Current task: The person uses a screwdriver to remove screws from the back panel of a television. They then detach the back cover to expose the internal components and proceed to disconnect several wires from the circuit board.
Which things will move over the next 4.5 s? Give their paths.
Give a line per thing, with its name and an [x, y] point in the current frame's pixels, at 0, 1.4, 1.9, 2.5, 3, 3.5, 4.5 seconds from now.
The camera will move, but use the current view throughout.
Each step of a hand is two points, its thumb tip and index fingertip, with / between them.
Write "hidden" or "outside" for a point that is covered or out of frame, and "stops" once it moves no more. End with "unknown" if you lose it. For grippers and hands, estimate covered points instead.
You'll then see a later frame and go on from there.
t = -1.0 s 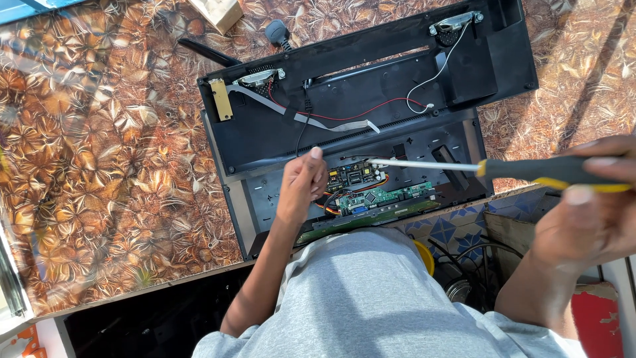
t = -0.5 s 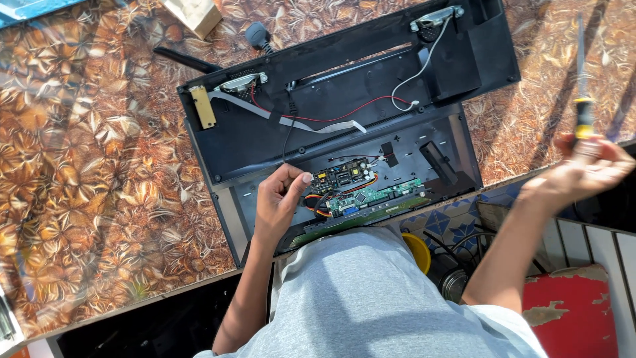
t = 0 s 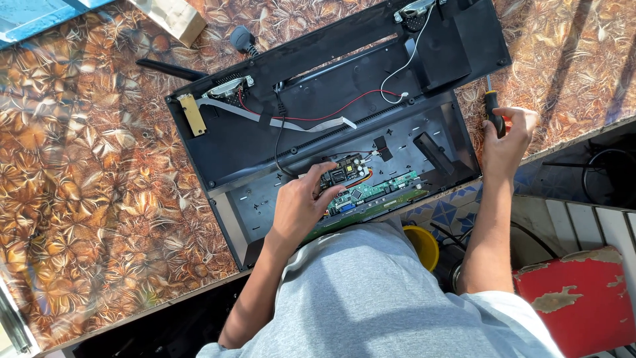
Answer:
small black power circuit board: [344, 172] [344, 174] [343, 173] [339, 168] [333, 168] [332, 171] [321, 172]
black power cord with white connector: [277, 142] [277, 142] [277, 142] [277, 142] [277, 142] [277, 142] [264, 148]
left hand: [342, 188]/[332, 165] [348, 185]/[345, 169] [347, 183]/[342, 166] [343, 181]/[338, 163] [339, 181]/[331, 164] [338, 182]/[331, 164] [286, 175]/[289, 165]
right hand: [488, 122]/[496, 112] [374, 158]/[360, 159] [373, 162]/[361, 157] [371, 166]/[362, 177] [355, 166]/[364, 184] [359, 165]/[364, 183] [330, 180]/[326, 165]

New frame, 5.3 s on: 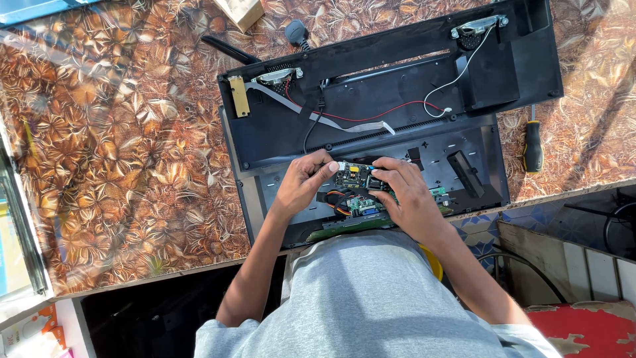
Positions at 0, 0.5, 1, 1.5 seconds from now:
small black power circuit board: [366, 177] [383, 173] [617, 108] [563, 121]
black power cord with white connector: [306, 137] [298, 134] [301, 134] [293, 137]
left hand: [336, 162]/[332, 177] [322, 157]/[325, 170] [320, 177]/[327, 161] [130, 7]/[163, 30]
right hand: [374, 189]/[370, 174] [394, 187]/[390, 170] [603, 127]/[626, 120] [555, 137]/[574, 132]

